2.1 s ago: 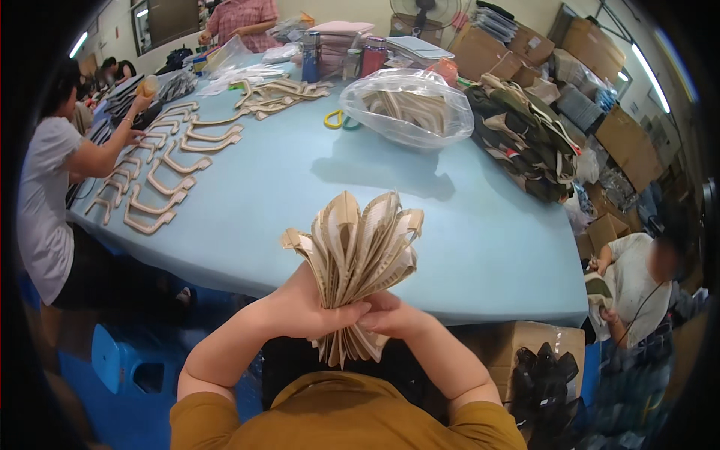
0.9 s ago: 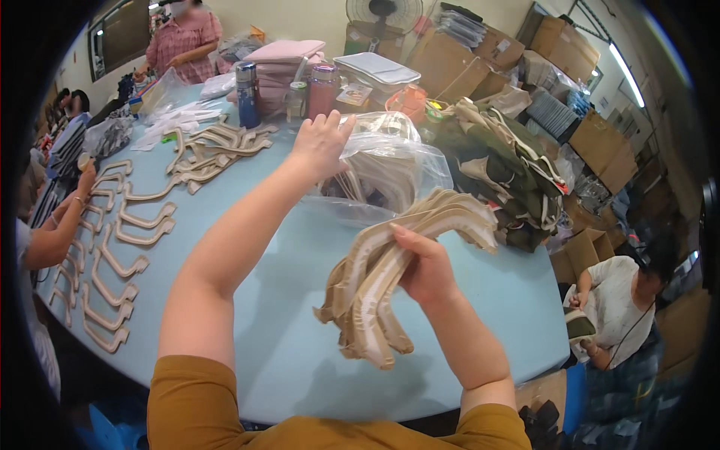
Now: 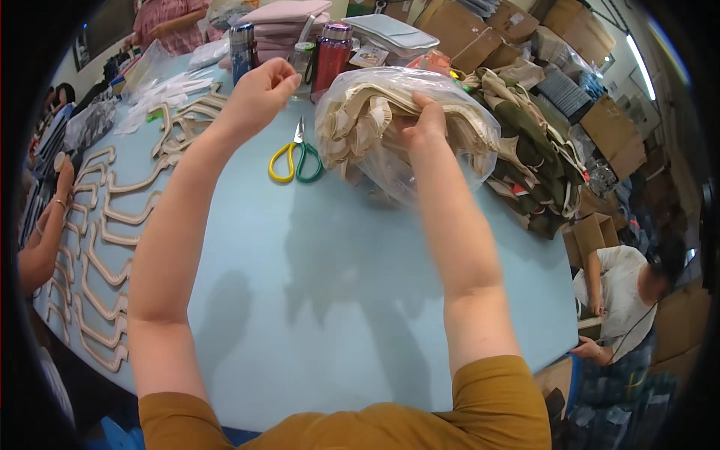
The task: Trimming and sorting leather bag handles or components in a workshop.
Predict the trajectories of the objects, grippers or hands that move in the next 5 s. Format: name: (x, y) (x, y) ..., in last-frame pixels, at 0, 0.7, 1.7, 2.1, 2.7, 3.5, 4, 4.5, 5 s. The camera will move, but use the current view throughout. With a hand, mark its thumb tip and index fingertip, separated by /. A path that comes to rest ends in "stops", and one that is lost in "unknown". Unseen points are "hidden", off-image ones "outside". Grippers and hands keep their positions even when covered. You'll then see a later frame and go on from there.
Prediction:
bundle of beige curved strips: (396, 112) (406, 130) (392, 140) (442, 154) (425, 150) (353, 197) stops
clear plastic bag of strips: (405, 135) (403, 142) (397, 146) (422, 151) (395, 146) (387, 150) (396, 148) stops
left hand: (301, 84)/(296, 84) (327, 124)/(318, 123) (314, 118)/(309, 122) (380, 168)/(433, 113) (386, 112)/(391, 99) (418, 200)/(431, 168) (155, 316)/(146, 299) (129, 399)/(120, 390) (124, 372)/(117, 362)
right hand: (414, 91)/(415, 88) (424, 93)/(415, 88) (383, 91)/(372, 83) (398, 113)/(391, 106) (392, 157)/(397, 132) (393, 191)/(389, 175) (386, 350)/(382, 334) (389, 343)/(384, 326) (397, 336)/(390, 321)

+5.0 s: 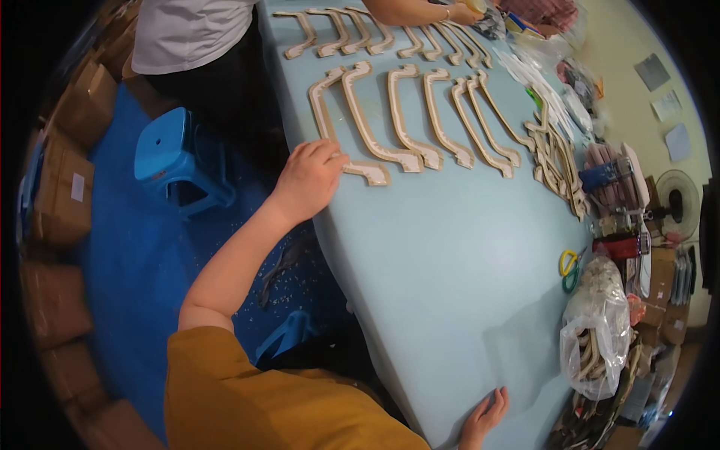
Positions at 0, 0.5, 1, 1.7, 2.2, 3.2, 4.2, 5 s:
beige curved leather strip: (325, 129) (327, 146) (269, 201) (405, 413) (394, 417) (363, 398) (356, 393) (394, 387)
left hand: (336, 170)/(346, 158) (315, 104)/(308, 90) (263, 135)/(262, 122) (410, 410)/(430, 396) (405, 406)/(407, 403) (391, 389)/(393, 381) (385, 396)/(386, 389) (401, 392)/(412, 381)
right hand: (489, 403)/(498, 393) (490, 403)/(500, 393) (490, 402)/(498, 392) (432, 421)/(435, 411) (418, 430)/(417, 419) (407, 411)/(401, 400) (403, 412)/(393, 402) (410, 412)/(401, 406)

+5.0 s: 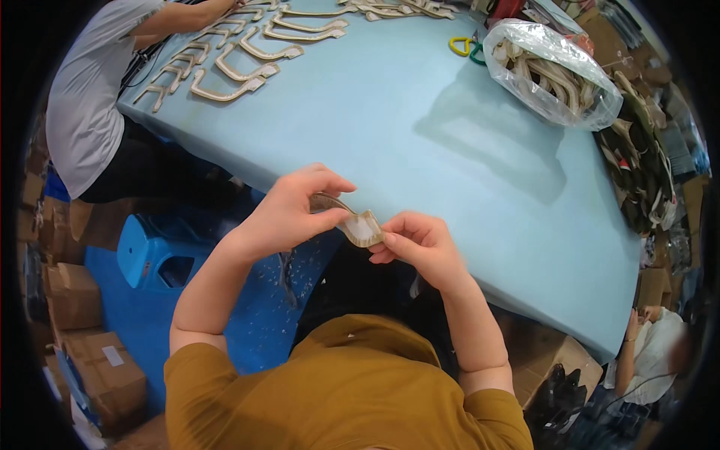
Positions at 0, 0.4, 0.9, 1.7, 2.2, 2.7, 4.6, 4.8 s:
beige curved leather strip: (318, 205) (320, 204) (314, 220) (308, 216) (314, 219) (319, 220) (333, 228) (333, 235)
left hand: (344, 214)/(351, 200) (316, 210)/(322, 192) (312, 225)/(317, 218) (326, 241)/(333, 244) (343, 247)/(336, 251) (347, 250)/(340, 252) (339, 243)/(353, 250) (339, 250)/(354, 253)
right hand: (386, 237)/(377, 240) (380, 237)/(370, 238) (366, 244)/(361, 239) (362, 245)/(364, 242) (358, 256)/(363, 252) (356, 256)/(359, 254) (360, 246)/(356, 253) (355, 257)/(347, 255)

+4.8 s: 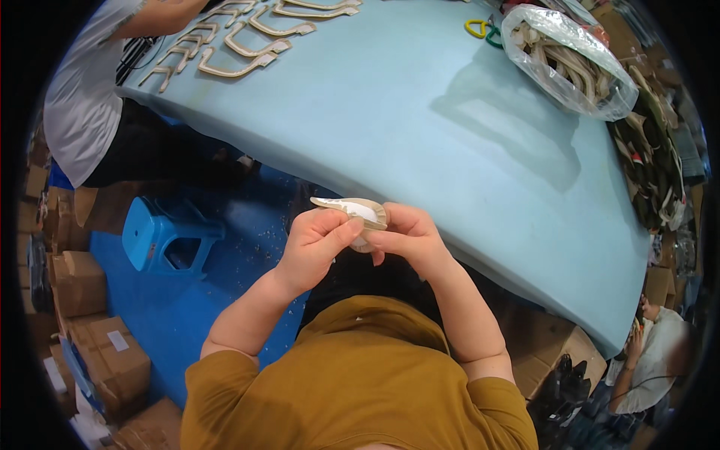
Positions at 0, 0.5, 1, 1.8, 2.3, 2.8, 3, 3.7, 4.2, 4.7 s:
beige curved leather strip: (349, 209) (348, 214) (344, 222) (305, 221) (339, 217) (348, 206) (326, 197) (362, 231) stops
left hand: (355, 224)/(370, 228) (352, 232)/(370, 234) (340, 219)/(360, 226) (294, 175)/(326, 165) (331, 249)/(318, 185) (374, 272)/(380, 247) (366, 258)/(373, 253) (378, 248)/(399, 242) (376, 241)/(385, 250) (378, 240)/(389, 246)
right hand: (372, 233)/(363, 231) (371, 238)/(360, 235) (371, 221)/(360, 232) (342, 265)/(336, 234) (330, 221)/(332, 225) (338, 155)/(323, 177) (343, 155)/(331, 172) (410, 244)/(422, 237) (408, 236)/(418, 227) (408, 233)/(417, 222)

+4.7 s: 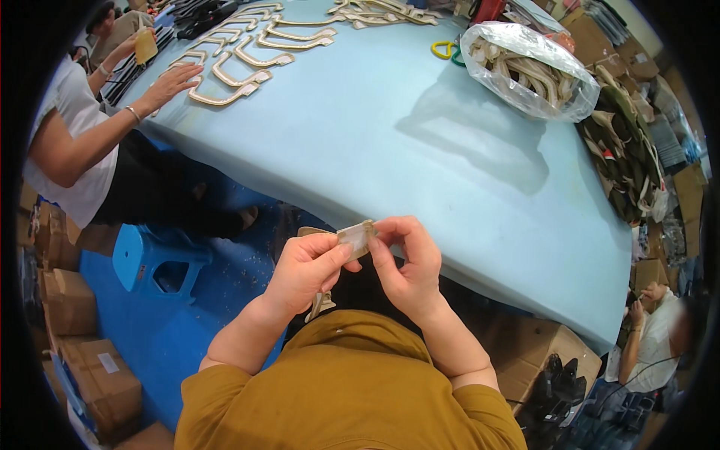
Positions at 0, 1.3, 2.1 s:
right hand: (374, 240)/(381, 229) (381, 257)/(373, 252) (366, 264)/(372, 254)

